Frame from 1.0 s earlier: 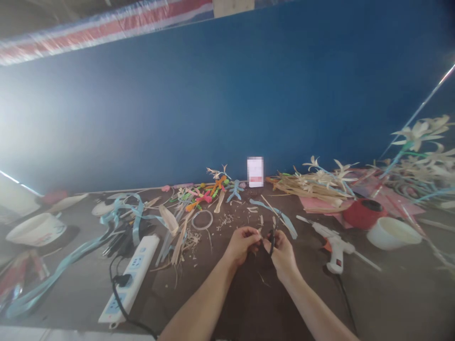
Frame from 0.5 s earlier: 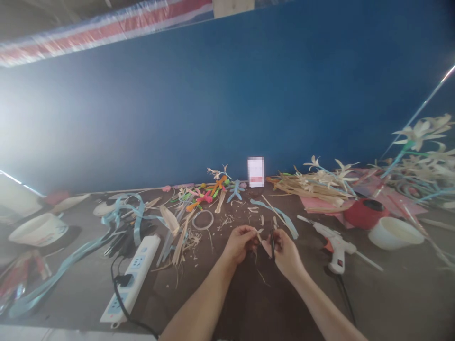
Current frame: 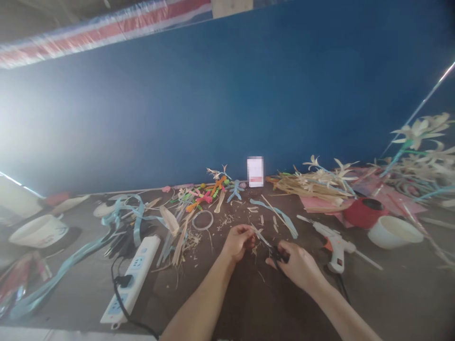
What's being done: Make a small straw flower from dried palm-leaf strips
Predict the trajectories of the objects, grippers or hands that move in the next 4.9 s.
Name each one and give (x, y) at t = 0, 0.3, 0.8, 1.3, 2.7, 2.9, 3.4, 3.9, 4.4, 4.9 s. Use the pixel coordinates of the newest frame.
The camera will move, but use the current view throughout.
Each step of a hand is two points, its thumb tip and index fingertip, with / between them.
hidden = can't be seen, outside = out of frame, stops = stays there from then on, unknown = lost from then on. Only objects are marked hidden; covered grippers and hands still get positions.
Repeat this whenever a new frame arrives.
black-handled scissors: (272, 249) (271, 249) (276, 248) (275, 252) (283, 250) (271, 239) (264, 238) (270, 237) (269, 238) (270, 244)
short palm-leaf petal piece: (258, 232) (258, 232) (258, 231) (258, 232) (259, 240) (262, 242) (260, 239) (261, 234) (261, 233) (256, 233)
left hand: (254, 231)/(253, 232) (254, 231)/(253, 233) (255, 231)/(255, 233) (254, 235)/(254, 235) (258, 242)/(258, 242) (263, 248)/(263, 247) (262, 246)/(265, 246) (260, 237)/(259, 239) (258, 237)/(258, 239) (253, 231)/(255, 234)
right hand: (272, 259)/(284, 259) (273, 259)/(285, 260) (277, 258)/(288, 261) (282, 263)/(291, 263) (273, 252)/(279, 250) (268, 246)/(268, 239) (268, 246)/(267, 239) (262, 235)/(268, 232) (262, 236)/(267, 234) (265, 248)/(267, 252)

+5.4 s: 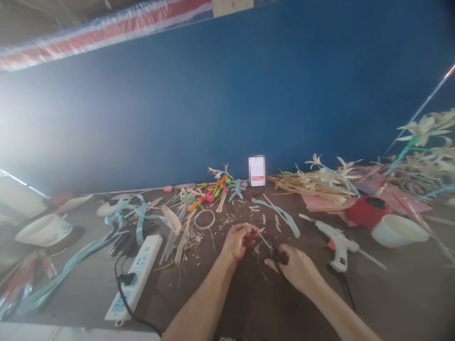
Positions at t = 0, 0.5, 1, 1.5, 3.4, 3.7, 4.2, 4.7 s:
black-handled scissors: (273, 251) (275, 253) (275, 254) (280, 258) (250, 258) stops
short palm-leaf petal piece: (257, 231) (257, 231) (257, 231) (247, 224) (242, 230) (259, 234) (262, 232) (267, 221)
left hand: (252, 227)/(253, 229) (252, 228)/(253, 230) (253, 228)/(253, 230) (248, 225)/(248, 226) (247, 232)/(248, 234) (259, 235)/(258, 236) (262, 231)/(262, 231) (257, 222)/(260, 217)
right hand: (271, 260)/(283, 263) (272, 261)/(287, 265) (272, 260)/(286, 265) (286, 272)/(299, 276) (303, 210)/(299, 208) (264, 237)/(260, 233) (265, 236)/(264, 239) (274, 224)/(272, 228)

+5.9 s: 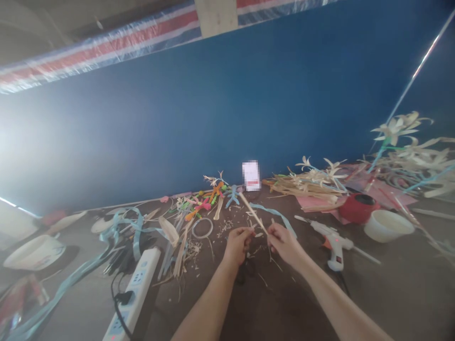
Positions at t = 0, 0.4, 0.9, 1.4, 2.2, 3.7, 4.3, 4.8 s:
black-handled scissors: (246, 265) (246, 265) (246, 265) (240, 258) (239, 257) (213, 247) stops
wooden skewer: (255, 215) (244, 221) (268, 206) (269, 208) (290, 213) stops
left hand: (252, 230)/(254, 234) (255, 232)/(255, 236) (257, 232)/(258, 238) (258, 249)/(259, 249) (270, 263)/(267, 257) (270, 287)/(261, 247) (270, 303)/(265, 271) (172, 255)/(172, 249)
right hand: (271, 234)/(269, 235) (262, 234)/(254, 229) (274, 220)/(272, 216) (276, 224)/(277, 230) (282, 231)/(278, 231) (311, 248)/(302, 242) (303, 300)/(294, 290) unknown

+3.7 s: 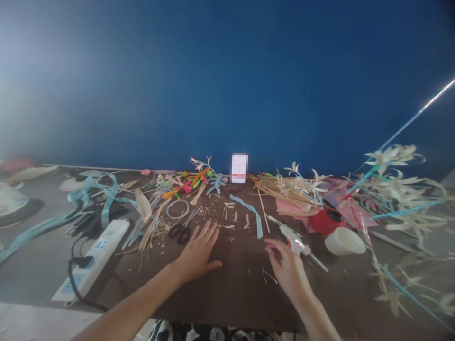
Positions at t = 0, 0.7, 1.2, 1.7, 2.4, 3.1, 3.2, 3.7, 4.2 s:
long thin palm-leaf strip: hidden hidden hidden hidden hidden (229, 257) (228, 257) (227, 260) (216, 244)
left hand: (225, 278)/(227, 241) (220, 291)/(224, 263) (136, 234)/(139, 227) (183, 222)/(177, 224) (184, 221)/(187, 218) (228, 252)/(229, 250) (224, 248)/(226, 248) (225, 253)/(227, 254) (216, 240)/(217, 240)
right hand: (271, 251)/(265, 244) (250, 293)/(245, 284) unknown

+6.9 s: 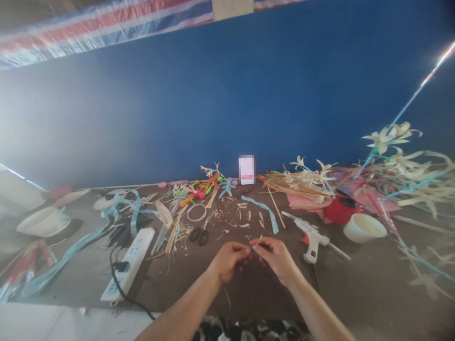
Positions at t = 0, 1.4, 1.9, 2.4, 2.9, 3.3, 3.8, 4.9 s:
long thin palm-leaf strip: (251, 248) (251, 250) (252, 248) (252, 253) (248, 250) (245, 251) (245, 257) (247, 256)
left hand: (251, 250)/(253, 255) (250, 253)/(251, 255) (254, 258)/(254, 256) (252, 259)/(253, 261) (244, 255)/(245, 257) (241, 248)/(244, 245) (248, 260)/(247, 262) (246, 261)/(248, 256)
right hand: (256, 246)/(252, 244) (257, 242)/(249, 241) (252, 240)/(261, 249) (254, 242)/(261, 250) (257, 240)/(262, 250) (251, 253)/(249, 257) (249, 254)/(248, 258) (249, 255)/(250, 262)

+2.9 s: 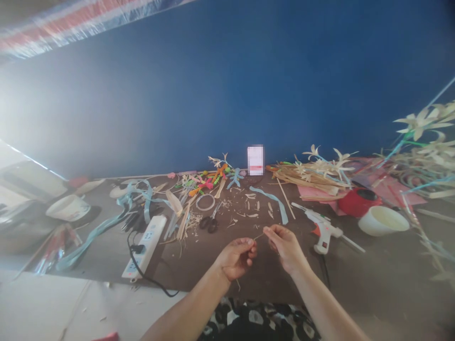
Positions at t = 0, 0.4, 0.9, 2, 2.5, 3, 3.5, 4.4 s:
left hand: (254, 242)/(254, 244) (250, 236)/(252, 233) (257, 248)/(256, 250) (255, 248)/(257, 244) (254, 242)/(254, 243) (253, 243)/(252, 243) (256, 244)/(256, 241) (255, 243)/(256, 241)
right hand: (267, 229)/(271, 238) (260, 241)/(259, 245) (258, 242)/(257, 245) (258, 242)/(258, 249) (259, 244)/(259, 246) (260, 242)/(257, 243) (262, 244)/(259, 247) (265, 242)/(265, 246)

